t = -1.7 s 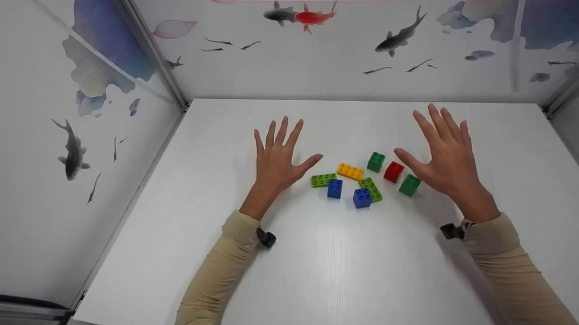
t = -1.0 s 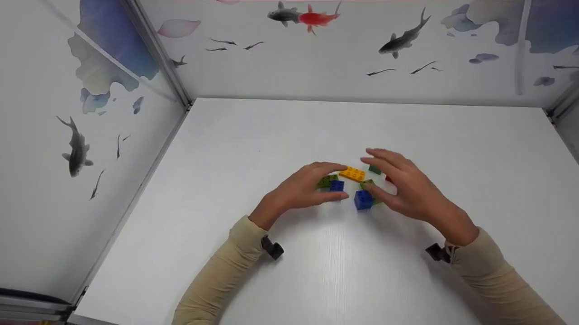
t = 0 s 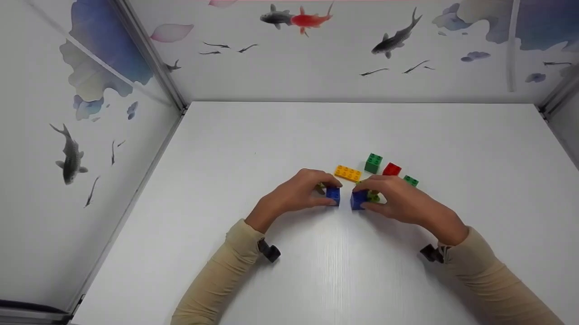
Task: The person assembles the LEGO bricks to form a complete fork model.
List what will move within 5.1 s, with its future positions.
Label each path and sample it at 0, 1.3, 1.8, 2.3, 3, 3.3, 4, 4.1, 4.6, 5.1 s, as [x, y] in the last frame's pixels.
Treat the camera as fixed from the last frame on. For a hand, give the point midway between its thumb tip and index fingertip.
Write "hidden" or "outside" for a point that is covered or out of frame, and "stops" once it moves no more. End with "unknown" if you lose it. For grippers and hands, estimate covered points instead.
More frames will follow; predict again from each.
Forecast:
blue square brick: [333, 195] [338, 200] [342, 203] [345, 207] stops
left hand: [341, 197] [343, 201] [347, 203] stops

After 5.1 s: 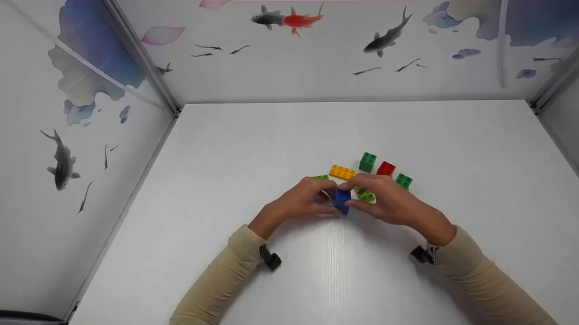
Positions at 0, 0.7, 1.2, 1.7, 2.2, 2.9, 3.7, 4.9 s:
blue square brick: [341, 208] [341, 208] [341, 209] [340, 206] [329, 183] [304, 167] [311, 166] [311, 166]
blue square brick: [343, 198] [342, 198] [343, 198] [342, 194] [328, 173] [302, 157] [311, 154] [311, 154]
lime green flat plate: [321, 178] [321, 178] [321, 178] [321, 178] [321, 178] [321, 178] [321, 178] [322, 195]
left hand: [343, 205] [343, 205] [343, 206] [343, 204] [332, 182] [308, 165] [310, 171] [320, 197]
right hand: [348, 200] [348, 201] [348, 200] [350, 198] [359, 194] [363, 196] [363, 196] [357, 201]

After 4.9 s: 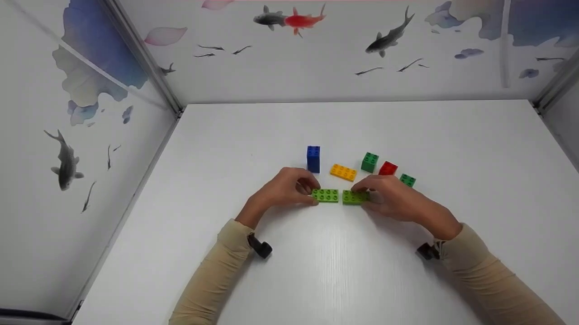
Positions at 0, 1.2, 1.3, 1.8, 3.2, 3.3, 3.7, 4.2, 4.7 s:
dark green square brick: [407, 181] [407, 181] [407, 181] [407, 181] [402, 186] [400, 186] [385, 189] [370, 195] [367, 197]
right hand: [360, 201] [359, 205] [359, 205] [361, 198] [401, 186] [400, 186] [387, 192] [374, 197] [368, 199]

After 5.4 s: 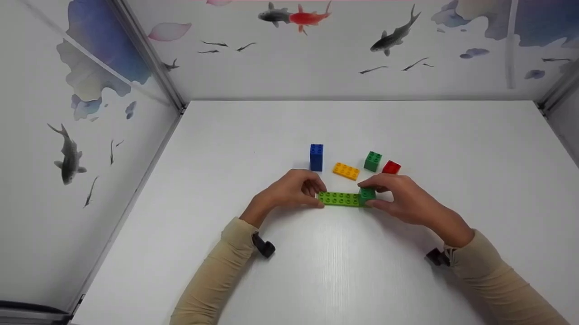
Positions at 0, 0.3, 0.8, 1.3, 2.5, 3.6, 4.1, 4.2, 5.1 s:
red square brick: [391, 168] [391, 168] [391, 168] [391, 168] [390, 170] [391, 176] [388, 174] [387, 173] [370, 167]
right hand: [367, 198] [366, 199] [366, 200] [366, 199] [388, 174] [391, 179] [389, 177] [388, 176] [375, 171]

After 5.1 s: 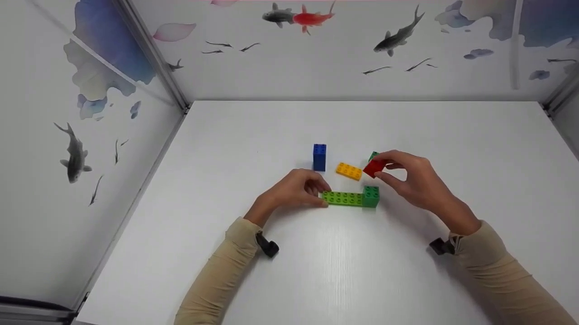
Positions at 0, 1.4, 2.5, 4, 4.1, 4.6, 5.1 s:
red square brick: [374, 167] [351, 193] stops
right hand: [378, 171] [355, 198] [353, 199] [354, 200] [354, 199] [374, 173] [379, 169]

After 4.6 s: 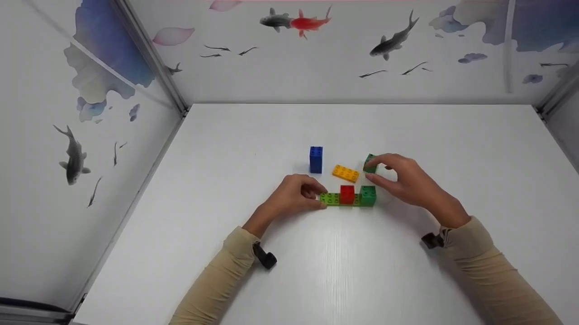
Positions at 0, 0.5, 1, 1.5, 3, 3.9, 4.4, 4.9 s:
dark green square brick: [370, 163] [371, 165] [374, 168] [375, 173] [344, 176] [329, 186] [328, 191] [328, 193]
right hand: [370, 175] [375, 171] [378, 173] [379, 175] [351, 176] [336, 186] [334, 192] [334, 195]

